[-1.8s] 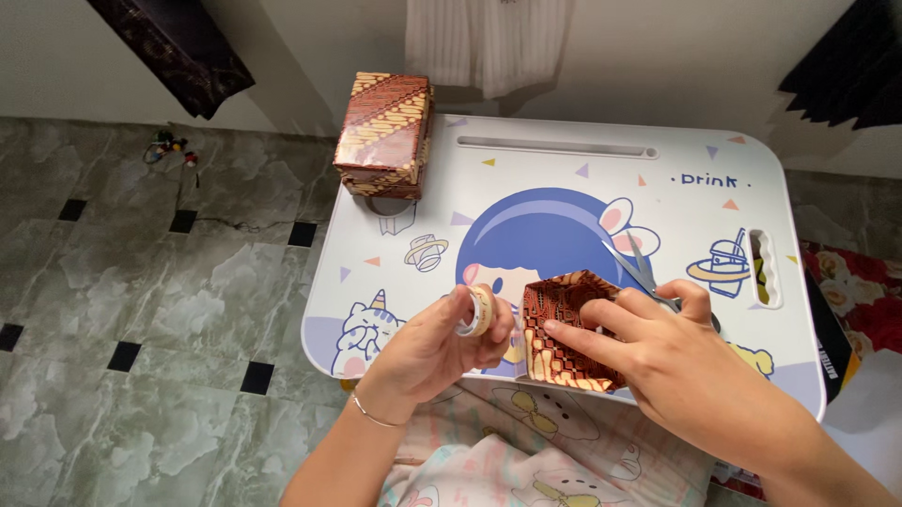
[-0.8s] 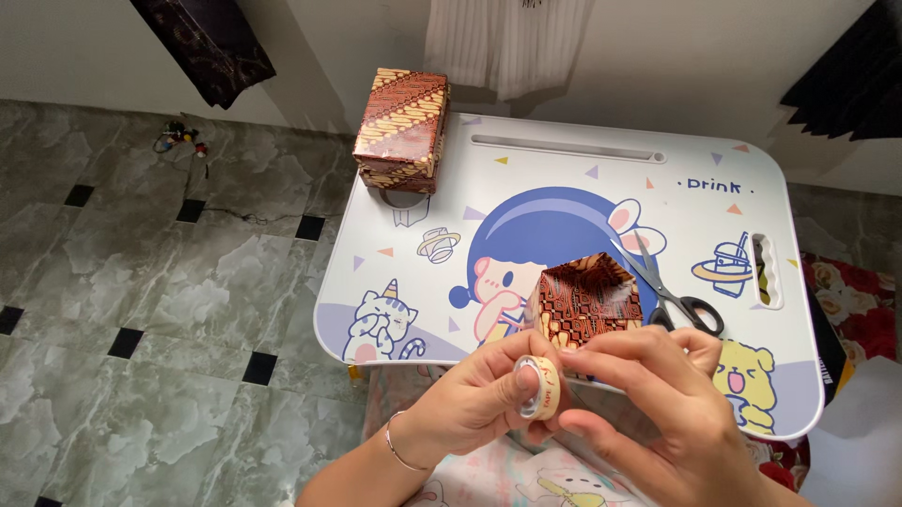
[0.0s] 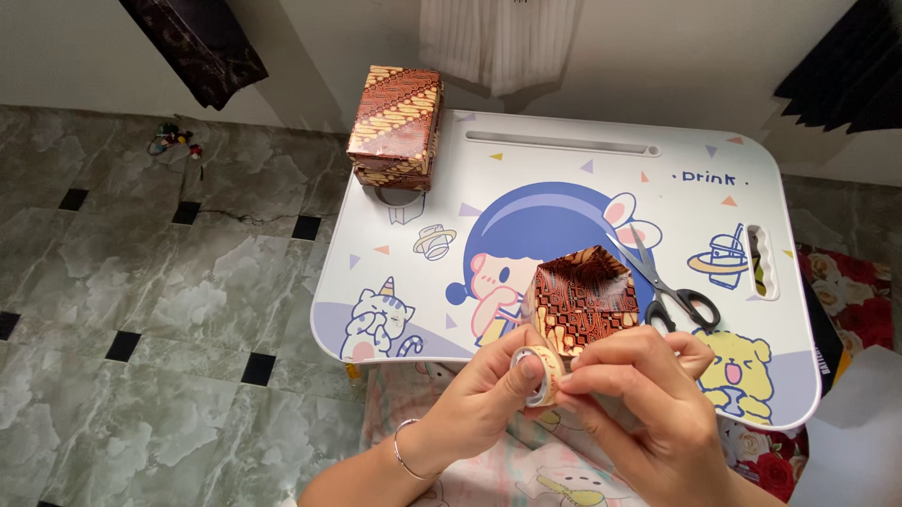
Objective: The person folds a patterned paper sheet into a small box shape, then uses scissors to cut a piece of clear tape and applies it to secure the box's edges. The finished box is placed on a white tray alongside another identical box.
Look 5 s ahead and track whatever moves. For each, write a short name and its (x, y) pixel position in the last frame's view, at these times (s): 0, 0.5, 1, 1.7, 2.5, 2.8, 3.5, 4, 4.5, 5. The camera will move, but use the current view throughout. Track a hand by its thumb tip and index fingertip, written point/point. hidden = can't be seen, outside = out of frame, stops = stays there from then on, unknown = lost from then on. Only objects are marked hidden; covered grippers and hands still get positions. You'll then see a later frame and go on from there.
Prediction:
small roll of clear tape: (538, 376) (536, 391) (551, 394) (562, 398) (566, 402) (563, 405) (571, 404) (571, 404) (570, 403) (566, 410)
left hand: (527, 363)/(546, 379) (531, 404)/(546, 385) (538, 409)/(541, 362) (535, 406)/(534, 376) (537, 410)/(546, 383) (544, 407)/(559, 408) (543, 412)/(563, 414) (550, 417)/(563, 420) (552, 417)/(557, 421) (565, 444)/(558, 422)
right hand: (563, 405)/(575, 383) (562, 421)/(573, 387) (567, 418)/(584, 390) (559, 431)/(582, 377) (576, 422)/(589, 381) (570, 422)/(596, 375) (590, 408)/(593, 374) (590, 406)/(591, 374) (588, 407)/(585, 372) (596, 432)/(576, 415)

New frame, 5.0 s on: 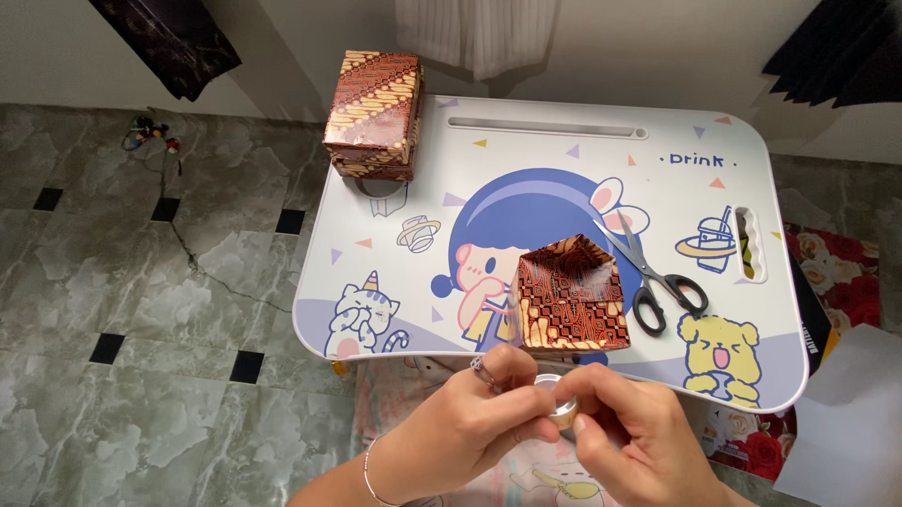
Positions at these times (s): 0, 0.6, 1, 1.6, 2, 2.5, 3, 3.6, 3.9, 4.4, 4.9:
small roll of clear tape: (555, 403) (555, 409) (554, 405) (553, 417) (554, 411) (553, 402) (538, 392) (531, 407) (533, 414) stops
left hand: (555, 437)/(547, 415) (550, 449)/(547, 429) (553, 445)/(548, 424) (536, 414)/(537, 414) (533, 420)/(540, 431) (544, 447)/(532, 428) (548, 433)/(530, 413) (535, 427)/(538, 382) (540, 437)/(543, 406) (536, 443)/(542, 414) (529, 438)/(531, 407)
right hand: (586, 422)/(567, 406) (585, 435)/(564, 419) (581, 441)/(564, 420) (587, 432)/(563, 421) (589, 413)/(572, 383) (586, 411)/(578, 375) (570, 424)/(544, 412) (562, 421)/(542, 414) (568, 423)/(549, 428) (563, 431)/(547, 439) (568, 427)/(544, 429)

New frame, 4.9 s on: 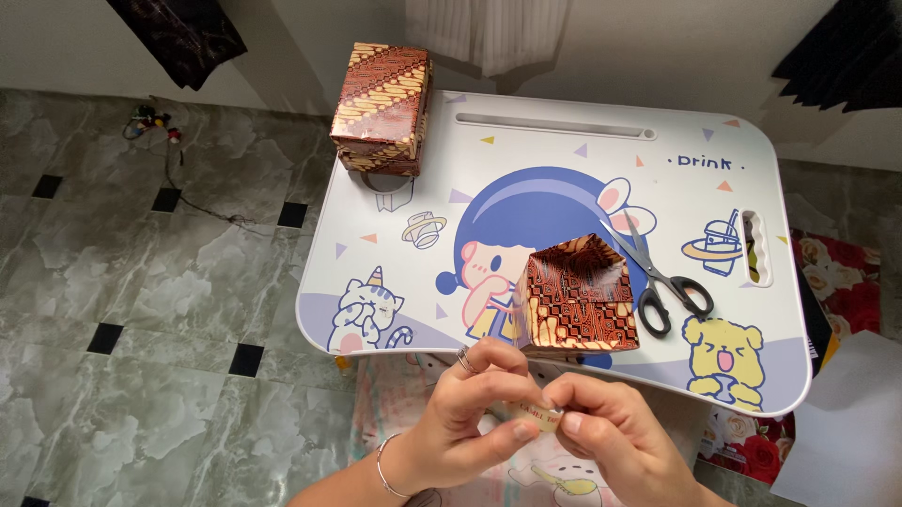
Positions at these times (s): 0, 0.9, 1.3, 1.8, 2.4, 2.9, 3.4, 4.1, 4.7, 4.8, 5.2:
small roll of clear tape: (536, 413) (534, 414) (530, 406) (535, 405) (537, 410) (529, 401) (533, 399) (535, 405) (527, 386) (527, 387) (513, 369)
left hand: (534, 433)/(536, 403) (541, 435)/(541, 411) (515, 411)/(530, 395) (540, 414)/(550, 377) (541, 427)/(532, 399) (530, 411)/(525, 385) (532, 412)/(533, 394) (535, 421)/(531, 402) (509, 413)/(522, 375) (507, 415)/(516, 379) (508, 402)/(526, 338)
right hand: (571, 424)/(547, 425) (558, 418)/(542, 426) (560, 429)/(549, 399) (567, 420)/(565, 409) (556, 419)/(554, 421) (558, 404)/(536, 408) (554, 410)/(537, 408) (560, 418)/(537, 414) (544, 421)/(537, 388) (540, 421)/(536, 391) (515, 403)/(522, 378)

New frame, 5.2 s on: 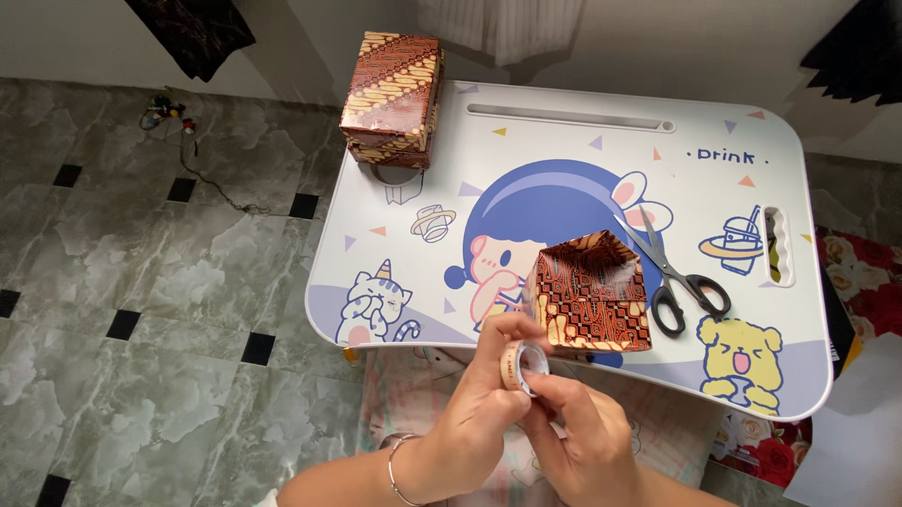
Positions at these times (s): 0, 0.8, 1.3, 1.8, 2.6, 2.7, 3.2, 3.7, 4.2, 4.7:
small roll of clear tape: (524, 368) (515, 392) (540, 408) (541, 412) (538, 436) (538, 438) (543, 442) (541, 440) (554, 423) (567, 416)
left hand: (518, 402)/(538, 337) (497, 423)/(548, 372) (513, 422)/(529, 400) (517, 429)/(542, 437) (529, 453)/(529, 477) (532, 457)/(535, 475) (532, 463)/(515, 465) (529, 458)/(506, 463) (519, 432)/(538, 414) (544, 428)/(538, 416)
right hand: (526, 402)/(533, 377) (539, 409)/(538, 373) (563, 412)/(546, 384) (562, 416)/(549, 382) (561, 447)/(536, 410) (561, 448)/(538, 414) (566, 453)/(544, 419) (563, 447)/(544, 420) (574, 430)/(573, 403) (579, 428)/(583, 400)

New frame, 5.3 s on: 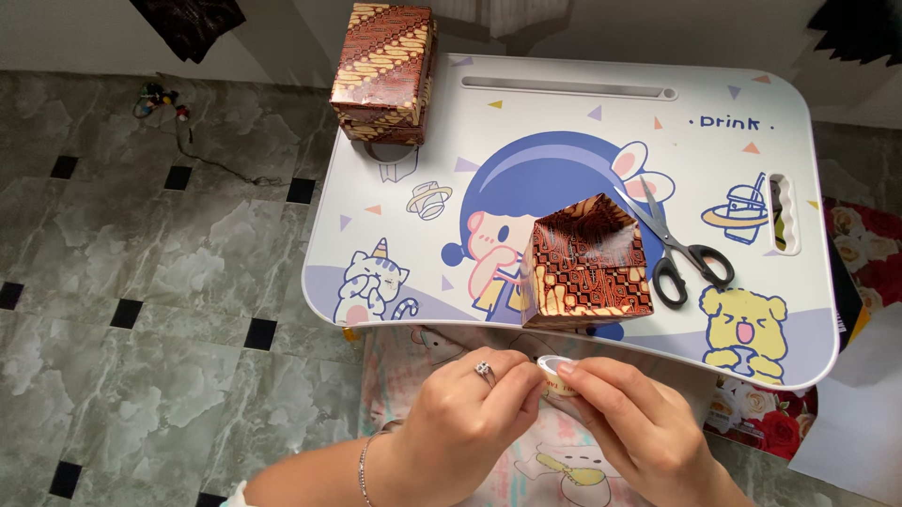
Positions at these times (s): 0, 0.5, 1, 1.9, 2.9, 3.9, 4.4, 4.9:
small roll of clear tape: (560, 376) (561, 378) (559, 390) (555, 398) (553, 400) (552, 420) (558, 398) (555, 388)
left hand: (531, 391)/(535, 376) (532, 389)/(541, 369) (532, 412)/(540, 392) (534, 409)/(536, 396) (530, 418)/(536, 401) (531, 429)/(531, 415) (527, 412)/(529, 393) (530, 389)/(520, 383)
right hand: (572, 396)/(573, 365) (576, 388)/(592, 354) (568, 402)/(598, 356) (568, 408)/(567, 376) (566, 404)/(566, 375) (572, 414)/(567, 386) (569, 400)/(567, 372) (573, 400)/(567, 366)

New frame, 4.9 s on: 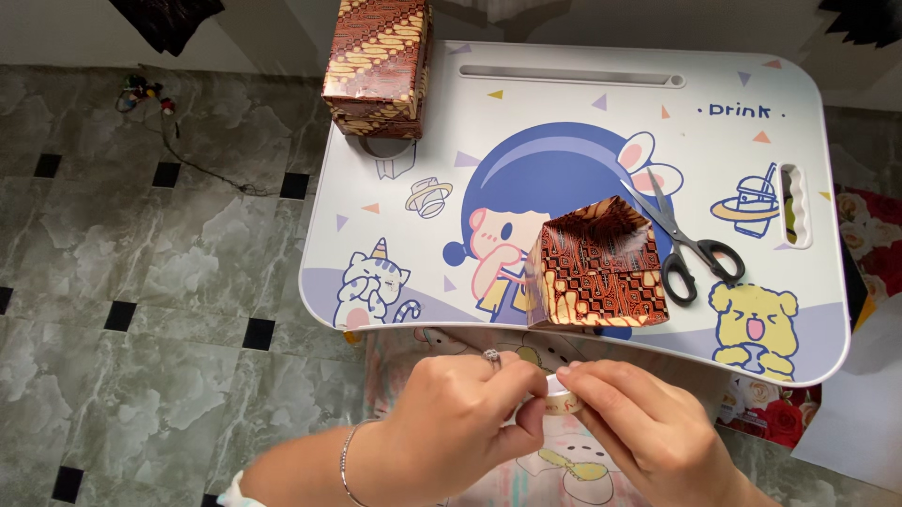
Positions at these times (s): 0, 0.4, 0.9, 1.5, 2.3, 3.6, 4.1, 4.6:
small roll of clear tape: (561, 397) (563, 397) (569, 395) (571, 398) (564, 417) (542, 388) (533, 396) (535, 395)
left hand: (536, 400)/(526, 394) (532, 396)/(527, 386) (540, 396)/(538, 381) (527, 404)/(555, 370) (537, 449)/(557, 415) (555, 417)/(546, 359) (526, 401)/(530, 391) (536, 412)/(528, 385)
right hand: (579, 409)/(573, 374) (583, 407)/(578, 372) (587, 401)/(585, 367) (588, 400)/(581, 368) (575, 424)/(566, 399) (579, 413)/(557, 369) (554, 423)/(543, 408) (552, 413)/(544, 408)

